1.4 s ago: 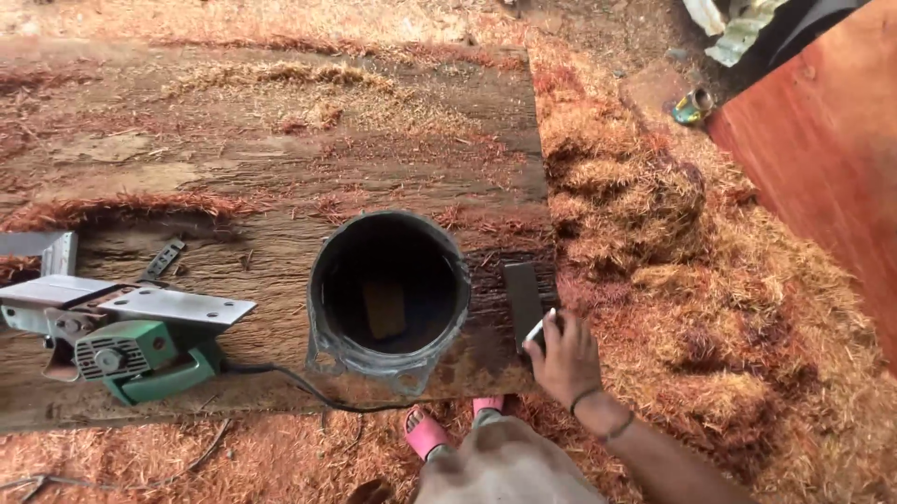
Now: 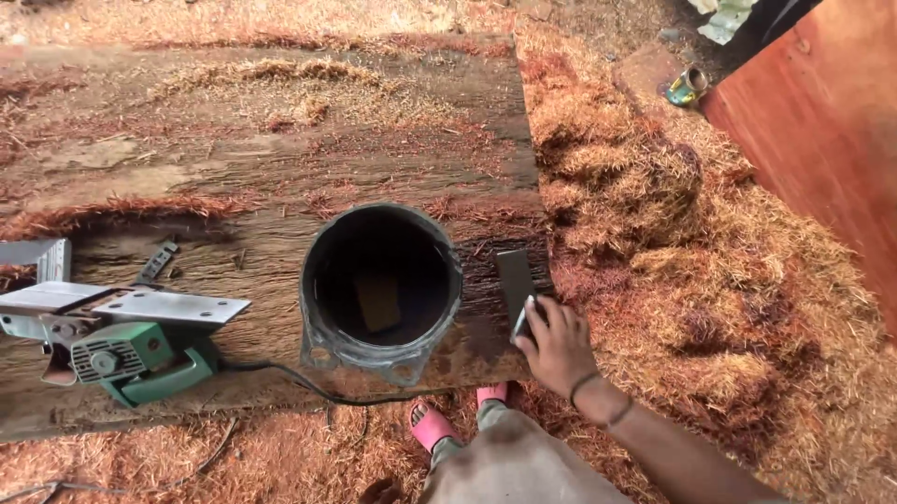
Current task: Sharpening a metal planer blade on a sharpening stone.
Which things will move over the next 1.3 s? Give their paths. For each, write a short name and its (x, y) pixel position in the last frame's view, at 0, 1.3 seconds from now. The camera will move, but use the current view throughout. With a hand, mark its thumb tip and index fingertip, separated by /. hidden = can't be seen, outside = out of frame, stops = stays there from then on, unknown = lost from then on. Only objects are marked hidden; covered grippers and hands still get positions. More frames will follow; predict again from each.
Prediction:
metal planer blade: (523, 319) (525, 279)
right hand: (515, 328)/(530, 295) (521, 301)/(535, 273)

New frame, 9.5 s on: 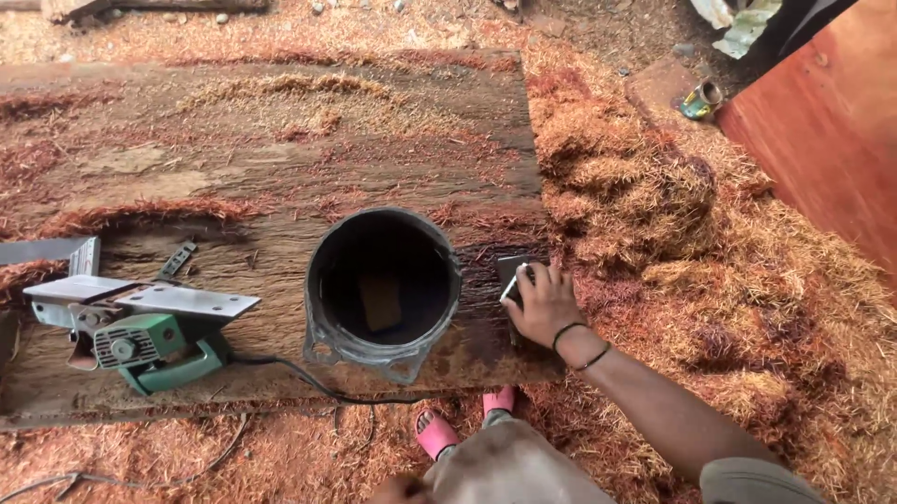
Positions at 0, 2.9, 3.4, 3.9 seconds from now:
metal planer blade: (513, 283) (524, 260) (513, 250) (514, 240)
right hand: (509, 309)/(527, 277) (515, 286)/(535, 255) (503, 270)/(525, 240) (503, 256)/(512, 248)

